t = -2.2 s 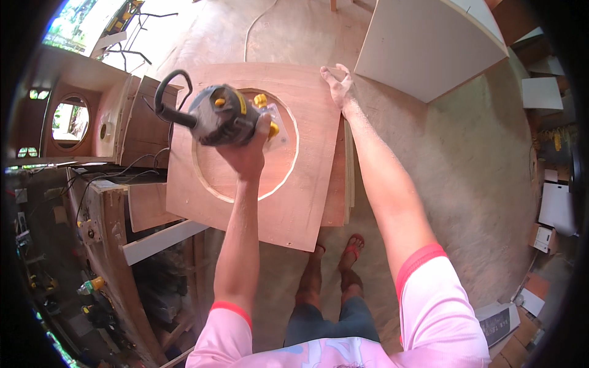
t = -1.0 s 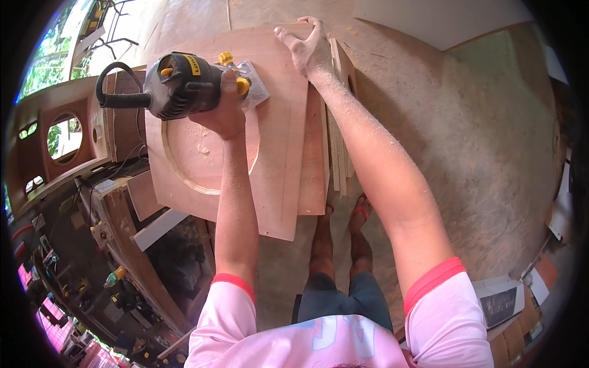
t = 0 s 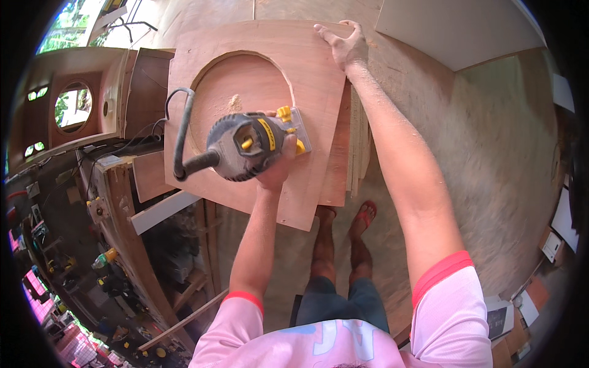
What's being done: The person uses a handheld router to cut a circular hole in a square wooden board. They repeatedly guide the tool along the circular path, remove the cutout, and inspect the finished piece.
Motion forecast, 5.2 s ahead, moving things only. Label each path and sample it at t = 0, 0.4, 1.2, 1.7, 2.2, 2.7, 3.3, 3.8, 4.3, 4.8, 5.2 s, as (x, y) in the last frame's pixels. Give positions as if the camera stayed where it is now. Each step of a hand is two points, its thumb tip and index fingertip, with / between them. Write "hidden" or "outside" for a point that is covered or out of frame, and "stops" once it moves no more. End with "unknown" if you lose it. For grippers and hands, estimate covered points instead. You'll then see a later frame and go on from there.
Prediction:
black and yellow handheld router: (250, 145) (249, 174) (196, 187) (172, 168) (159, 136) (161, 102) (176, 70) (200, 46) (227, 43) (255, 52) (287, 70)
left hand: (293, 137)/(261, 117) (286, 167)/(257, 143) (229, 178)/(207, 158) (200, 158)/(181, 142) (187, 128)/(167, 117) (185, 93)/(164, 86) (205, 66)/(176, 60) (233, 46)/(204, 37) (265, 49)/(240, 34) (289, 62)/(272, 44) (316, 96)/(288, 62)
right hand: (314, 28)/(343, 24) (320, 27)/(349, 23) (333, 26)/(360, 23) (338, 29)/(363, 26) (333, 29)/(358, 28) (330, 32)/(353, 29) stops

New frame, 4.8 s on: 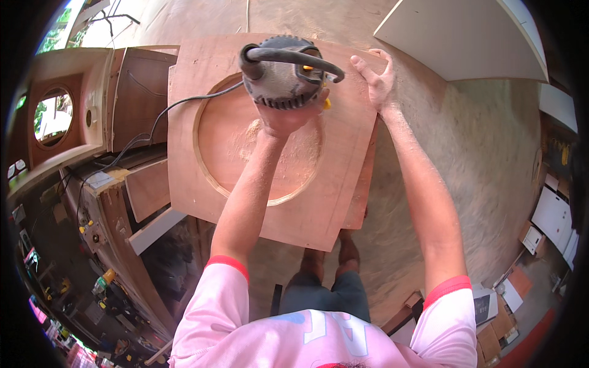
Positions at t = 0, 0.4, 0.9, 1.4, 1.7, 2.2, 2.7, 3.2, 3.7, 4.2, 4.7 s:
black and yellow handheld router: (283, 75) (316, 98) (326, 141) (294, 189) (266, 218) (226, 229) (188, 201) (180, 177) (169, 145) (167, 102) (183, 82)
square plywood board with circular hole: (262, 141) (262, 139) (261, 138) (264, 135) (265, 133) (271, 133) (272, 135) (254, 139) (254, 139) (259, 136) (263, 138)
left hand: (321, 92)/(304, 69) (342, 127)/(318, 90) (350, 161)/(319, 127) (314, 195)/(306, 166) (297, 210)/(282, 198) (257, 214)/(236, 195) (223, 189)/(200, 165) (213, 167)/(190, 144) (202, 143)/(179, 124) (203, 101)/(177, 88) (214, 77)/(187, 63)
right hand: (353, 59)/(371, 53) (353, 56)/(372, 49) (351, 51)/(372, 45) (352, 48)/(374, 41) (355, 49)/(376, 42) (363, 51)/(382, 44) (368, 54)/(386, 50) (306, 127)/(306, 93) (232, 5)/(244, 15) outside/(241, 18) outside/(233, 25)

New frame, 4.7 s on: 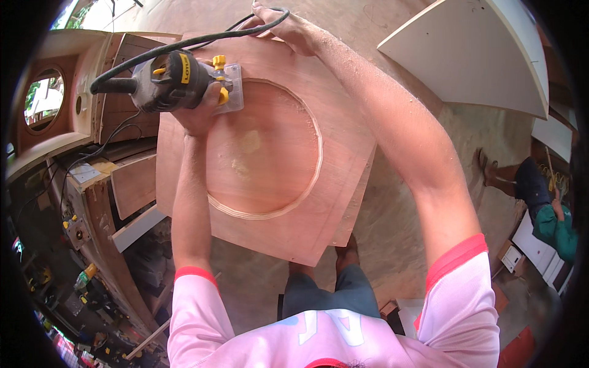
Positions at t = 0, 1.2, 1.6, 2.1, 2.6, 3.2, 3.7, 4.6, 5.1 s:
black and yellow handheld router: (180, 83) (307, 133) (329, 183) (244, 312) (212, 337) (179, 324) (105, 266) (104, 226) (84, 261)
left hand: (215, 82)/(187, 62) (336, 146)/(321, 118) (346, 205)/(320, 173) (264, 320)/(236, 307) (224, 346)/(208, 338) (188, 329)/(179, 323) (95, 268)/(102, 259) (89, 225)/(101, 220) (90, 265)/(88, 259)
right hand: outside/(241, 24) (254, 45)/(247, 47) (369, 201)/(334, 162) (263, 304)/(243, 272) (154, 166)/(155, 174) (162, 177)/(162, 156) (129, 190)/(133, 181) (196, 227)/(204, 215) (309, 293)/(311, 289)

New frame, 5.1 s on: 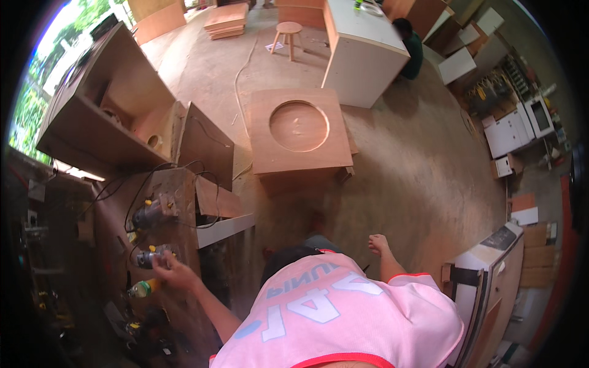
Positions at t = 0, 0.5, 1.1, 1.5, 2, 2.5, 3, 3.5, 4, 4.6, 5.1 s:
square plywood board with circular hole: (298, 127) (298, 127) (297, 128) (300, 126) (303, 109) (338, 76) (336, 67) (340, 34) (301, 38) (293, 70) (272, 63)
left hand: (166, 251)/(160, 253) (292, 179)/(292, 185) (281, 173)/(283, 175) (290, 172)/(291, 177) (271, 161)/(273, 174) (290, 81)/(278, 86) (289, 101)/(279, 108) (299, 80)/(298, 89) (307, 102)/(305, 106) (304, 124)/(293, 133) (284, 104)/(276, 116)
right hand: (368, 236)/(368, 237) (407, 219)/(405, 220) (409, 270)/(407, 271) (433, 214)/(431, 217) (428, 168)/(426, 171) (425, 119)/(423, 121) (387, 90)/(386, 93) (330, 56)/(327, 60) (308, 50)/(307, 54) (306, 48)/(306, 51) (270, 51)/(274, 52)

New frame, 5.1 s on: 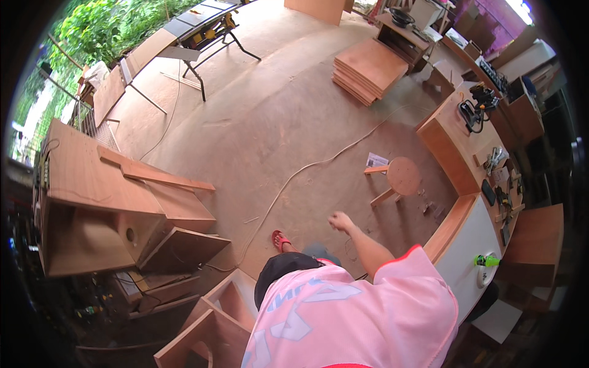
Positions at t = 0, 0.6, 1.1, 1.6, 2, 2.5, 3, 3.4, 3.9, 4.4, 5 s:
square plywood board with circular hole: (200, 351) (166, 276) (232, 134) (262, 89) (292, 63) (347, 64) (356, 72) (356, 70) (352, 78) (344, 92) (343, 92)
left hand: outside (131, 296)/(120, 288) (216, 137)/(204, 137) (252, 80)/(244, 82) (289, 58)/(282, 60) (340, 65)/(336, 67) (352, 70)/(346, 74) (345, 61)/(342, 71) (329, 59)/(321, 67) (331, 74)/(324, 77) (331, 76)/(327, 79)
right hand: (328, 219)/(331, 223) (323, 183)/(323, 186) (382, 128)/(380, 130) (384, 205)/(382, 214) (369, 152)/(367, 158) (371, 87)/(362, 89) (378, 90)/(374, 93) (379, 86)/(378, 92) (379, 93)/(378, 101) (370, 103)/(369, 109) (369, 105)/(370, 112)

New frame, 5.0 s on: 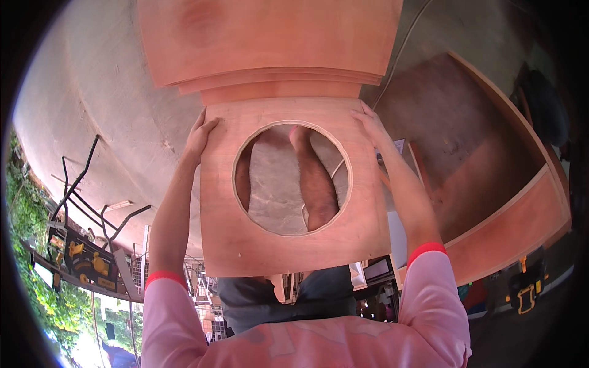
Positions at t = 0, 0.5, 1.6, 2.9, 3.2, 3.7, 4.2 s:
square plywood board with circular hole: (292, 178) (293, 178) (294, 169) (296, 165) (296, 166) (290, 164) (286, 163)
left hand: (217, 120)/(209, 107) (215, 116)/(207, 106) (211, 110)/(204, 107) (209, 111)/(207, 103) (208, 112)/(205, 102) (194, 162)/(205, 157) (186, 198)/(190, 194)
right hand: (350, 110)/(355, 98) (353, 110)/(354, 101) (352, 105)/(348, 103) (353, 103)/(350, 101) (354, 104)/(350, 102) (370, 142)/(360, 146) (378, 205)/(356, 191)

